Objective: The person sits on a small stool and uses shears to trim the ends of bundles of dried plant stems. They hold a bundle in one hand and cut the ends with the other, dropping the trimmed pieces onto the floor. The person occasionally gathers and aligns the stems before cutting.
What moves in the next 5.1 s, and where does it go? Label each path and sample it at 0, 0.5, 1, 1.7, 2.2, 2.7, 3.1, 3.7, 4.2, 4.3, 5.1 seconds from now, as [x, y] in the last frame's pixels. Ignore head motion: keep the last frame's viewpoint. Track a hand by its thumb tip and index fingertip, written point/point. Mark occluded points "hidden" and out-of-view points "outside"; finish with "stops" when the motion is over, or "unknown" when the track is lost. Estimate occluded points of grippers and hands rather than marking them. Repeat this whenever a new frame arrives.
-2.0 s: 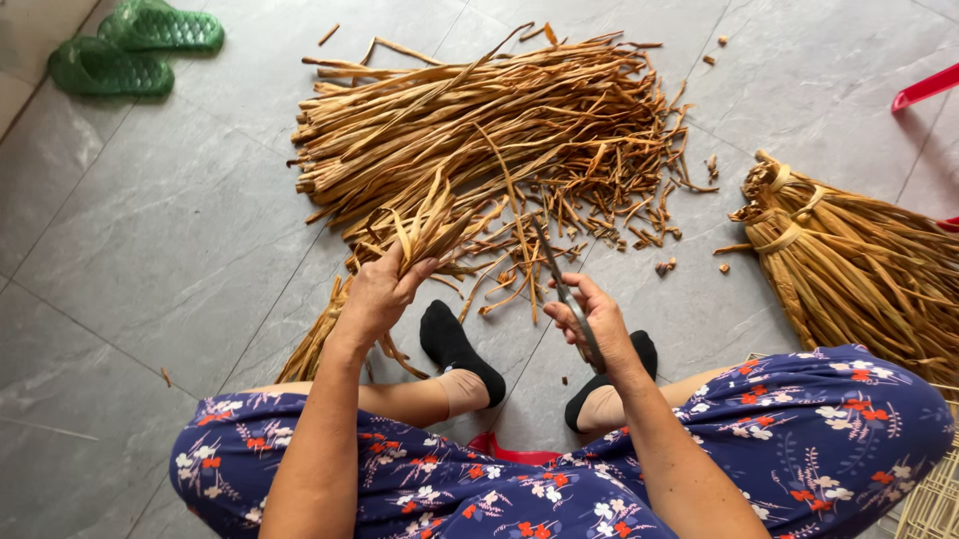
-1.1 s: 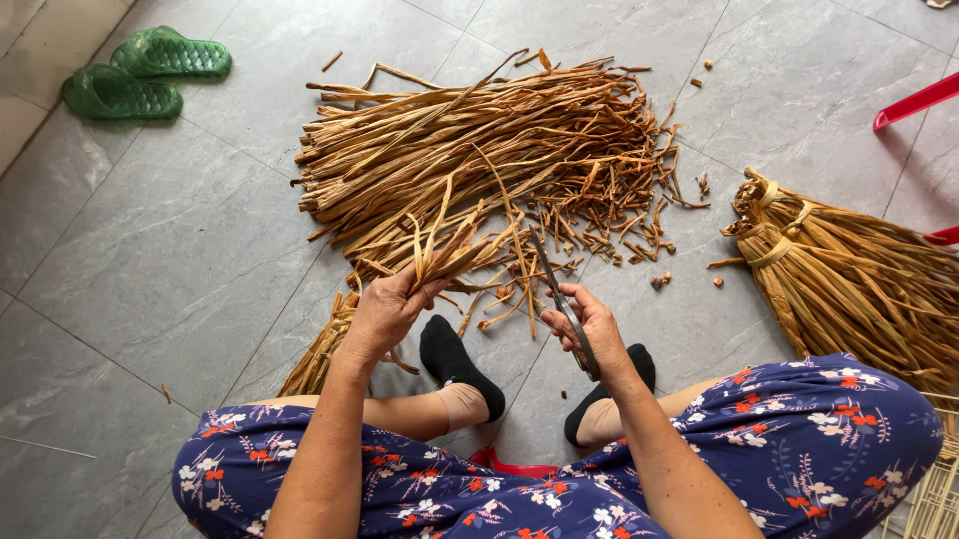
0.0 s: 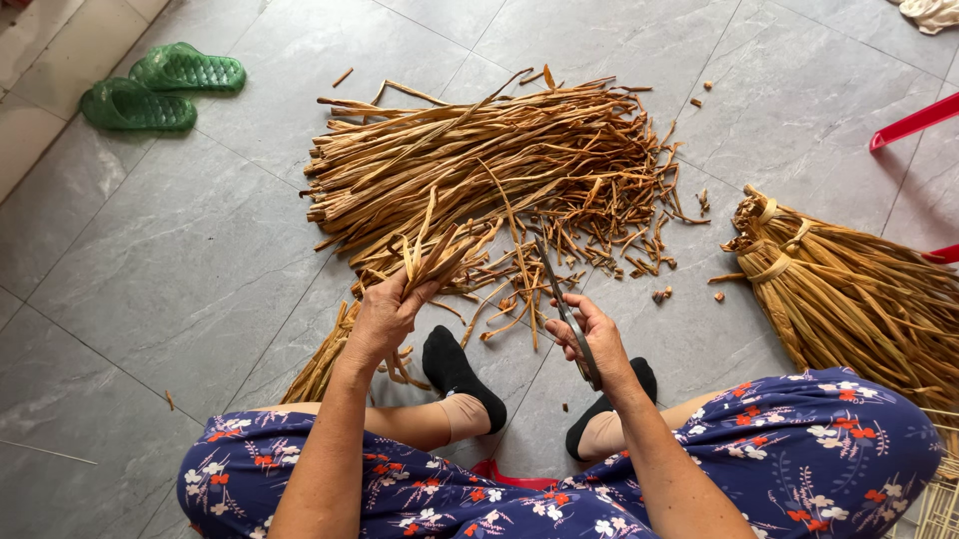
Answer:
metal shears: [568, 314] [568, 312] [571, 307] [567, 306] [565, 304] [565, 307] [572, 337] [551, 327] [600, 287] [602, 285] [558, 304]
bundle of dried stems: [412, 284] [420, 290] [423, 289] [446, 316] [458, 339] [456, 340] [440, 340] [442, 353] [421, 297] [412, 299] [404, 294]
left hand: [435, 284]/[431, 269] [445, 297]/[444, 261] [446, 300]/[447, 265] [463, 332]/[475, 291] [479, 349]/[497, 312] [466, 353]/[490, 314] [456, 350]/[473, 326] [461, 357]/[495, 334] [439, 305]/[448, 292] [430, 301]/[435, 295] [407, 303]/[412, 310]
right hand: [546, 323]/[552, 302] [548, 322]/[555, 300] [551, 320]/[557, 298] [554, 329]/[554, 298] [561, 321]/[556, 298] [559, 321]/[553, 305] [563, 357]/[554, 326] [548, 347]/[540, 323] [598, 291]/[586, 283] [598, 293]/[587, 284] [564, 315]/[546, 304]

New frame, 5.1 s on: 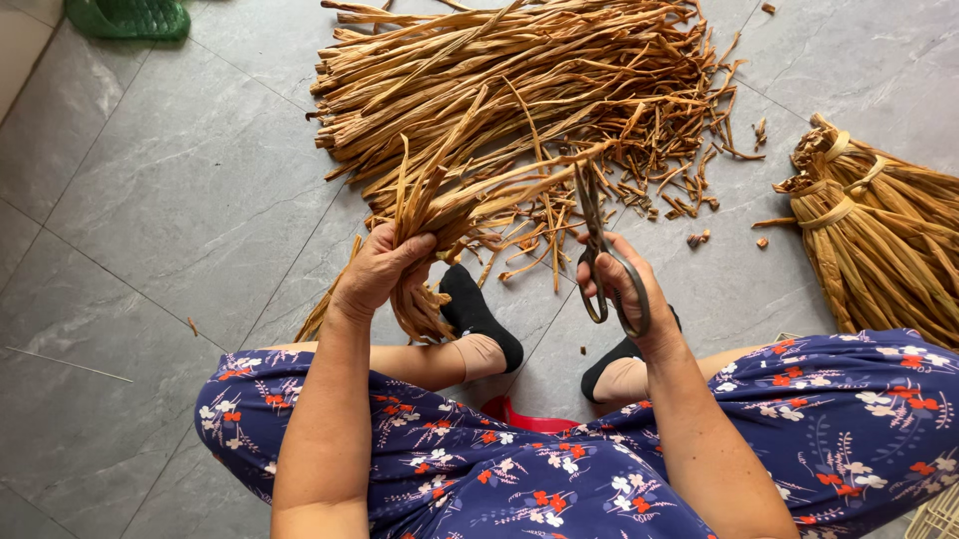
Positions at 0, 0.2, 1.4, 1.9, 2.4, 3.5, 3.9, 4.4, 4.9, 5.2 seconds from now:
metal shears: [596, 243] [613, 236] [577, 256] [578, 257] [593, 241] [560, 261] [559, 267] [546, 264] [529, 288] [532, 275]
left hand: [427, 237]/[433, 244] [429, 245]/[438, 248] [426, 243]/[434, 247] [426, 237]/[435, 245] [406, 235]/[422, 241] [430, 234]/[444, 243] [409, 213]/[431, 211] [439, 228]/[457, 233] [424, 199]/[442, 201] [446, 210]/[464, 205]
right hand: [601, 257]/[582, 241] [616, 243]/[597, 231] [580, 264]/[559, 257] [572, 271]/[562, 259] [606, 246]/[576, 238] [566, 265]/[545, 263] [565, 265]/[548, 272] [564, 258]/[533, 266] [523, 299]/[517, 285] [537, 292]/[521, 275]

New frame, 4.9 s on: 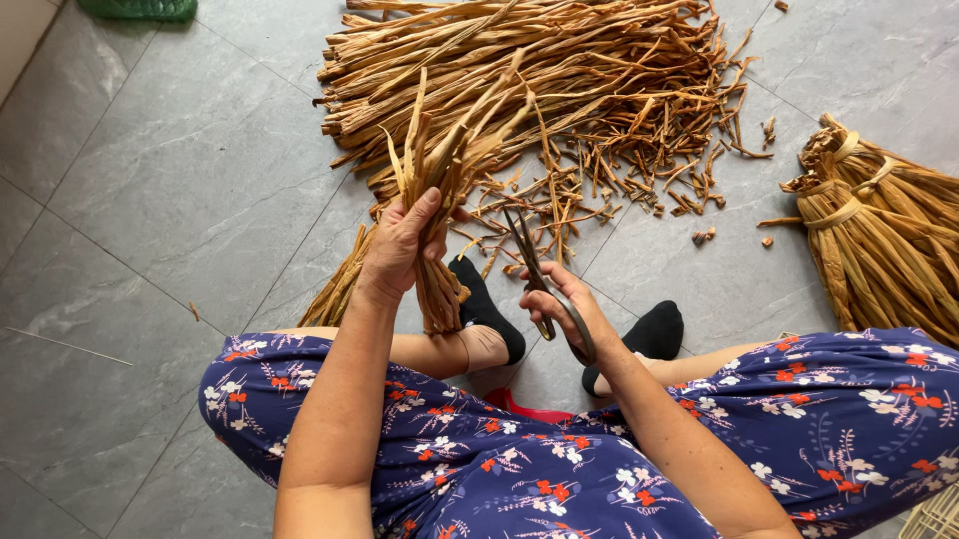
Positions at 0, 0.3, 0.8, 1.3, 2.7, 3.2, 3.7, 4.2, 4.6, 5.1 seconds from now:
metal shears: [538, 281] [543, 269] [571, 262] [581, 279] stops
bundle of dried stems: [426, 207] [442, 216] [438, 208] [412, 203] [482, 243] [476, 245] [427, 277] outside [280, 332] [297, 298]
left hand: [433, 189]/[451, 191] [454, 201]/[473, 196] [450, 193]/[462, 196] [456, 190]/[461, 191] [515, 245]/[531, 232] [480, 258]/[501, 206] [457, 232]/[460, 231] outside [323, 284]/[318, 275] [383, 275]/[331, 239]
right hand: [529, 293]/[524, 278] [544, 286]/[528, 268] [551, 270]/[560, 264] [561, 297]/[582, 273] [486, 297]/[484, 283] [506, 295]/[511, 282] [517, 291]/[521, 235] [551, 226]/[546, 203] [546, 235]/[541, 217] [551, 230]/[546, 215]

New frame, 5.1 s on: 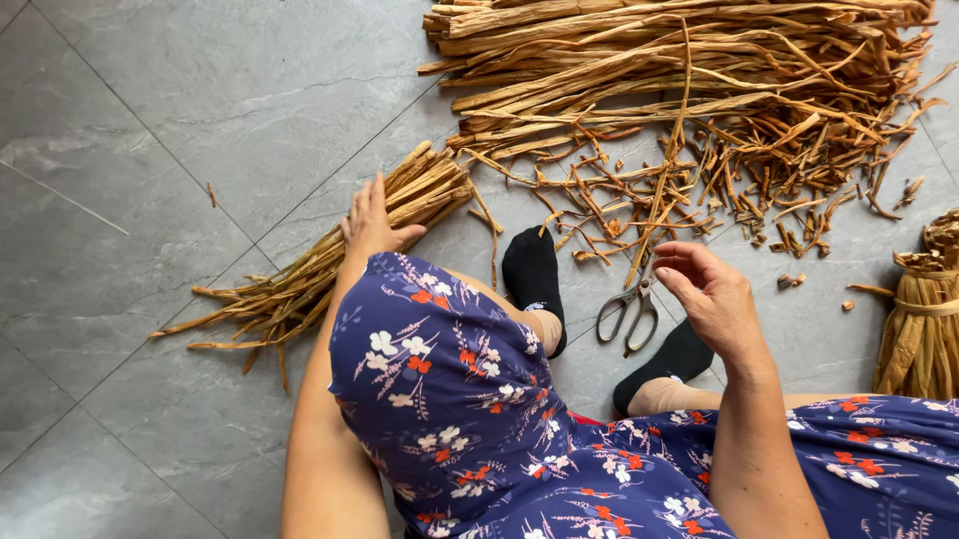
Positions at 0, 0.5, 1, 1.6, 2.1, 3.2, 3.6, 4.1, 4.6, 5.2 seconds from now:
bundle of dried stems: [345, 247] [354, 257] [407, 274] stops
long bent dried stem: [676, 138] [676, 138] [676, 138] [676, 138] hidden [659, 167] [702, 148] [810, 196] [839, 303] [654, 128]
single dried stem: hidden hidden hidden hidden [778, 240] outside [657, 47] [674, 183] [803, 310] [611, 118]
left hand: [423, 236]/[377, 176] [422, 258]/[389, 204] [491, 186]/[496, 176] [554, 125]/[545, 136] [693, 373]/[675, 351] outside [604, 133]/[618, 134] [658, 276]/[673, 255] [676, 342]/[658, 325] [539, 146]/[528, 147]
right hand: [663, 273]/[660, 253] [632, 295]/[647, 292] [629, 307]/[647, 311] [620, 310]/[647, 303] [817, 245]/[769, 196] [614, 280]/[626, 283] [643, 239]/[643, 238] [640, 262]/[628, 259] [922, 257]/[910, 225] [569, 251]/[571, 226]

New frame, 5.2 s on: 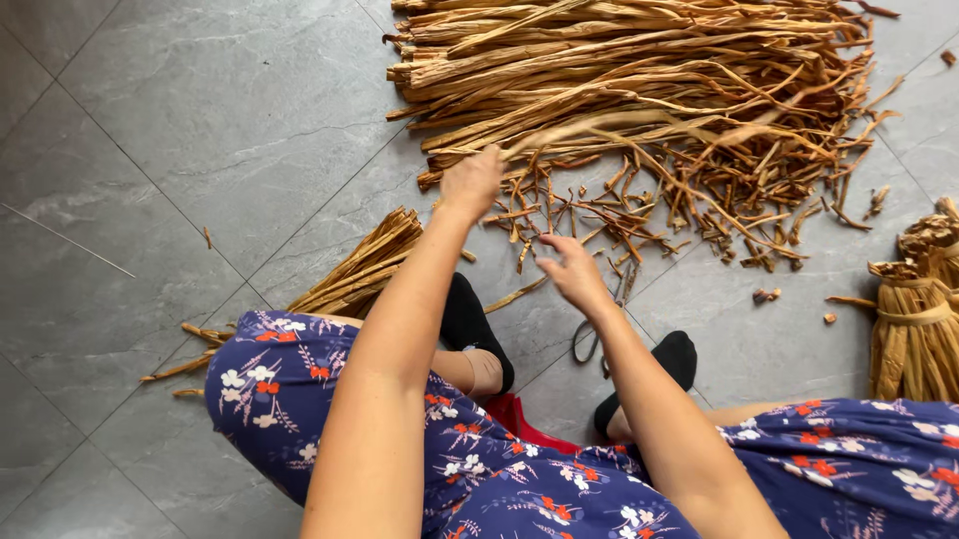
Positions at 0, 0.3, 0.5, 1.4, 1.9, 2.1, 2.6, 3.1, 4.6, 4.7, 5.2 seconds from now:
bundle of dried stems: [584, 147] [574, 134] [565, 130] [569, 150] [689, 218] [746, 227] [625, 294] [607, 230] [653, 274] stops
stem trimmings: [569, 213] [579, 209] [608, 193] outside stops
left hand: [503, 164]/[494, 166] [472, 159]/[453, 156] [471, 162]/[460, 135] [556, 213]/[559, 208] [616, 261]/[618, 239] [576, 199]/[565, 173] [613, 307]/[741, 319] [671, 285]/[660, 255] [667, 294]/[683, 307] [668, 301]/[680, 313] [663, 329]/[676, 323]
right hand: [539, 261]/[542, 237] [510, 268]/[500, 230] [557, 257]/[560, 222] [584, 211]/[559, 209] [671, 210]/[676, 198] [742, 212]/[739, 205] [594, 327]/[596, 316] [876, 281]/[797, 209] [795, 278]/[874, 202] [783, 275]/[842, 196] [808, 263]/[816, 229]

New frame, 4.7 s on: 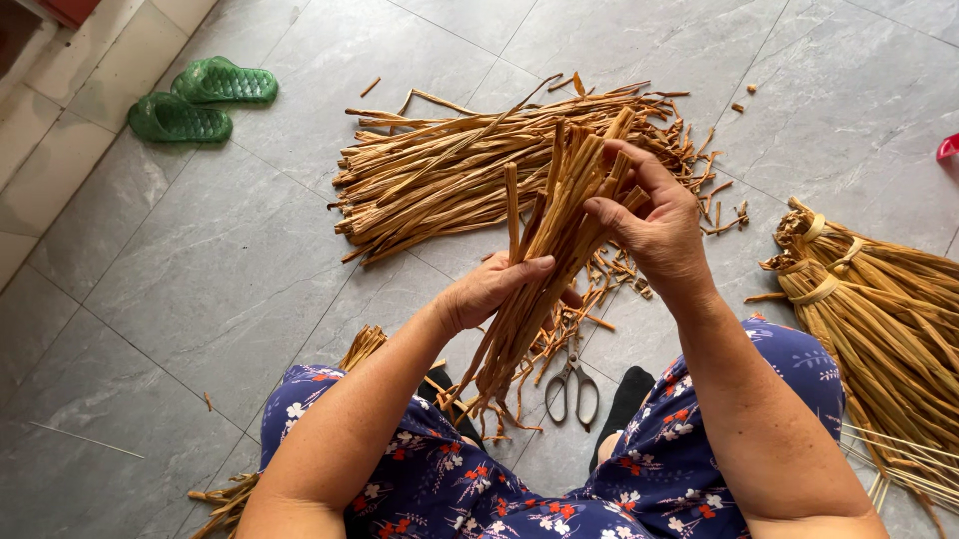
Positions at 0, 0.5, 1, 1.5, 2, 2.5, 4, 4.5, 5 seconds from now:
bundle of dried stems: [542, 255] [545, 256] [546, 252] [538, 251] [538, 256] [520, 253] [535, 262] [548, 264] [550, 279]
left hand: [548, 258]/[571, 273] [552, 276]/[570, 281] [545, 279]/[569, 270] [537, 263]/[563, 247] [541, 264]/[564, 264] [530, 255]/[549, 241] [530, 282]/[550, 273] [548, 285]/[578, 289] [563, 298]/[581, 314]
right hand: [589, 201]/[600, 150] [601, 191]/[597, 172] [628, 174]/[632, 163] [642, 171]/[640, 153] [618, 180]/[613, 178] [592, 196]/[591, 172] [595, 196]/[591, 182] [590, 197]/[580, 174] [571, 238]/[548, 195]

